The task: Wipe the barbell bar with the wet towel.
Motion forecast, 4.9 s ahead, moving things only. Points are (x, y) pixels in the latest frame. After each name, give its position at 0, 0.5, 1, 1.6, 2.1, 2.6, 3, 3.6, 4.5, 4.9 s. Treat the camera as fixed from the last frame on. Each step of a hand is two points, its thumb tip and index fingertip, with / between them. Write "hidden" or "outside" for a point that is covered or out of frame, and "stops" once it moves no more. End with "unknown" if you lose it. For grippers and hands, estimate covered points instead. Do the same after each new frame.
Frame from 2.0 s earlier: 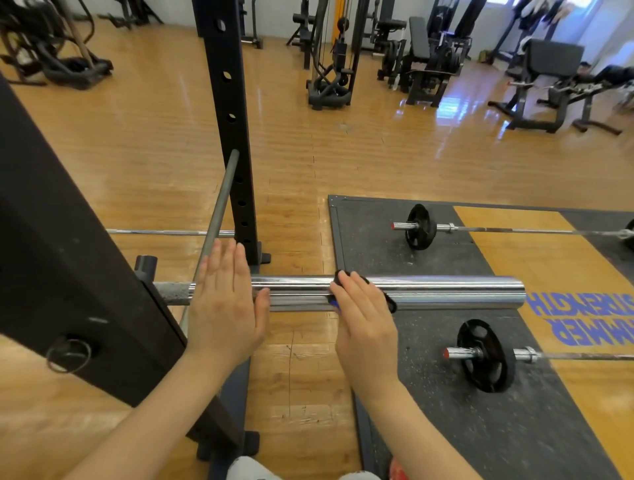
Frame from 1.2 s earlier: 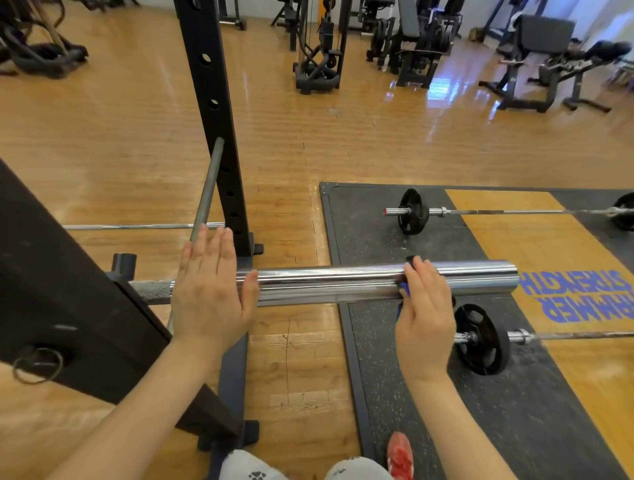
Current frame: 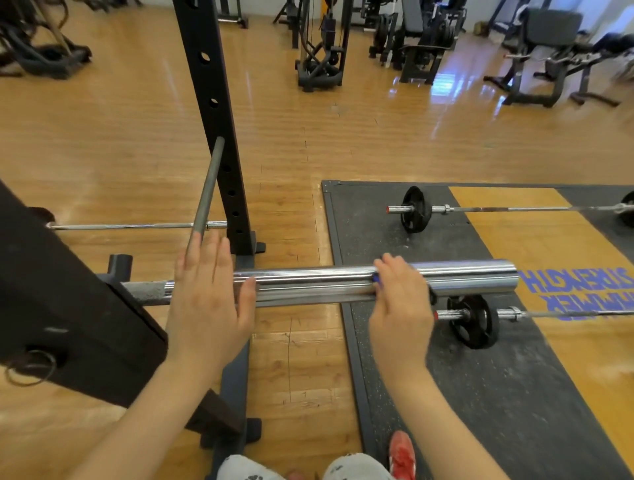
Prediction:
black and blue towel: (398, 284) (481, 277) (495, 277) (410, 279) (381, 280) (381, 281) (379, 289) (390, 294) (367, 287) (353, 287)
left hand: (248, 274)/(219, 239) (256, 266)/(216, 234) (248, 272)/(219, 236) (243, 281)/(217, 243) (250, 247)/(230, 222) (241, 273)/(218, 241) (243, 257)/(215, 234) (237, 273)/(215, 240) (242, 264)/(215, 234) (240, 264)/(213, 231)
right hand: (380, 283)/(378, 262) (469, 273)/(470, 258) (487, 278)/(485, 262) (396, 275)/(395, 257) (370, 262)/(368, 248) (366, 274)/(362, 258) (373, 291)/(368, 268) (383, 285)/(386, 263) (346, 290)/(349, 264) (340, 291)/(337, 266)

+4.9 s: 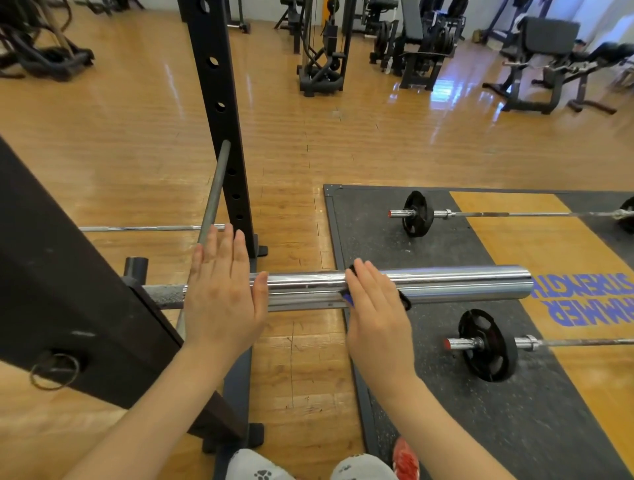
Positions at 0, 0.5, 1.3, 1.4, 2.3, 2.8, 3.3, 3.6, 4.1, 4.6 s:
black and blue towel: (371, 291) (372, 294) (374, 317) (371, 342) (375, 288) (382, 322) (386, 289) (387, 337) (379, 301) (368, 295)
left hand: (258, 267)/(231, 235) (263, 275)/(243, 250) (269, 265)/(232, 238) (268, 267)/(232, 238) (272, 259)/(244, 234) (263, 278)/(235, 241) (266, 268)/(230, 234) (264, 272)/(229, 234) (263, 291)/(229, 250) (270, 273)/(234, 240)
right hand: (357, 295)/(353, 270) (365, 301)/(359, 276) (370, 325)/(357, 298) (376, 328)/(364, 307) (371, 267)/(365, 250) (378, 321)/(371, 297) (371, 290)/(365, 271) (394, 321)/(380, 295) (372, 311)/(364, 286) (365, 272)/(362, 253)

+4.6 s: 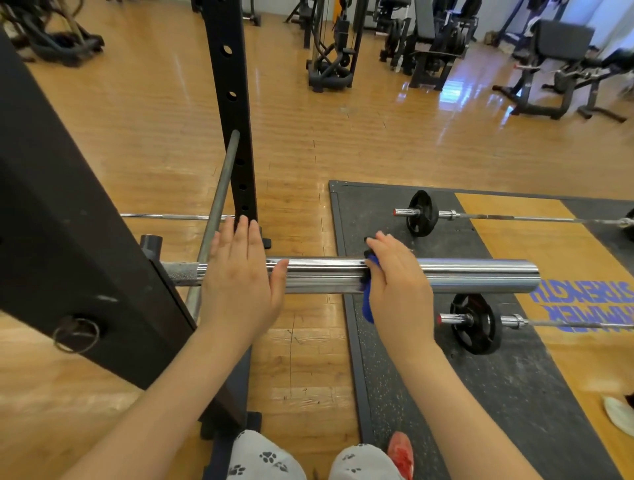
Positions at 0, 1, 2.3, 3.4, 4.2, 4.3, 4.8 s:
black and blue towel: (377, 281) (377, 288) (381, 277) (375, 275) (442, 286) (439, 285) (412, 281)
left hand: (282, 255)/(247, 223) (274, 249)/(244, 219) (273, 262)/(237, 225) (271, 240)/(241, 215) (268, 242)/(244, 215) (271, 244)/(243, 214) (268, 258)/(241, 226)
right hand: (375, 258)/(372, 240) (374, 288)/(363, 273) (363, 276)/(361, 259) (360, 278)/(352, 260) (435, 279)/(428, 257) (428, 276)/(424, 257) (404, 272)/(397, 252)

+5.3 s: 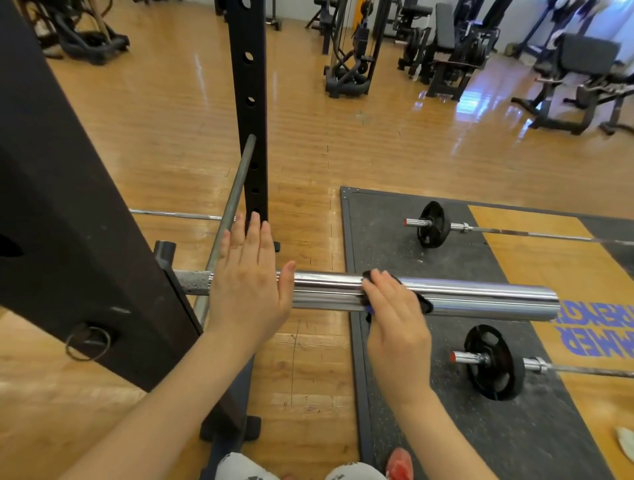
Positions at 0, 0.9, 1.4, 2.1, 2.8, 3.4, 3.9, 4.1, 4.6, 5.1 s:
black and blue towel: (390, 295) (382, 307) (393, 306) (388, 296) (367, 303) (365, 303) (358, 305) (399, 303) (381, 307) (400, 299)
left hand: (287, 258)/(257, 224) (285, 285)/(250, 238) (286, 269)/(252, 232) (291, 256)/(261, 222) (293, 257)/(264, 225) (293, 265)/(266, 239) (289, 291)/(262, 250) (289, 287)/(262, 245) (288, 275)/(260, 237) (289, 273)/(262, 237)
right hand: (378, 296)/(370, 278) (373, 310)/(365, 290) (383, 308)/(376, 287) (371, 292)/(363, 277) (350, 311)/(343, 286) (357, 308)/(349, 281) (346, 312)/(337, 284) (390, 298)/(387, 273) (371, 306)/(366, 281) (374, 292)/(375, 271)

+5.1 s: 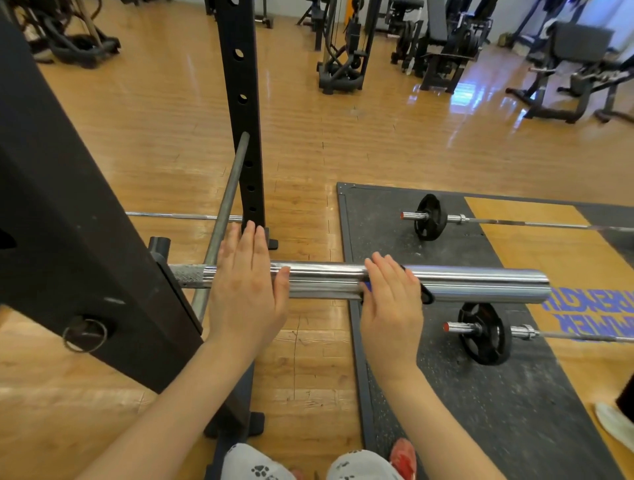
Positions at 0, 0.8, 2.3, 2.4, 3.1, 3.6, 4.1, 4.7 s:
black and blue towel: (392, 285) (377, 285) (356, 289) (382, 293) (446, 301) (406, 299) (344, 282) (352, 288)
left hand: (283, 263)/(255, 230) (282, 263)/(256, 232) (289, 250)/(252, 217) (283, 259)/(247, 222) (284, 265)/(242, 227) (289, 273)/(249, 234) (286, 277)/(247, 237) (287, 254)/(251, 225)
right hand: (367, 279)/(368, 259) (367, 288)/(359, 260) (345, 298)/(334, 269) (375, 301)/(366, 271) (446, 297)/(442, 270) (408, 300)/(398, 270) (328, 300)/(322, 265) (336, 298)/(330, 269)

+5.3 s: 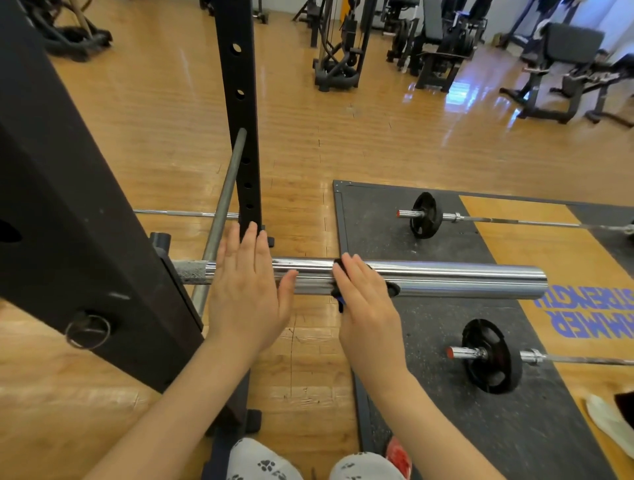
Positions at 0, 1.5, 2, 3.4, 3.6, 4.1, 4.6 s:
black and blue towel: (359, 284) (395, 283) (397, 292) (355, 304) (393, 292) (384, 296) (354, 294)
left hand: (289, 265)/(255, 234) (289, 260)/(254, 232) (293, 287)/(255, 247) (287, 283)/(247, 239) (292, 277)/(247, 233) (285, 278)/(241, 235) (290, 259)/(252, 217)
right hand: (350, 293)/(340, 263) (377, 280)/(372, 256) (396, 289)/(388, 265) (352, 300)/(347, 271) (393, 290)/(387, 263) (381, 290)/(376, 268) (345, 297)/(336, 269)

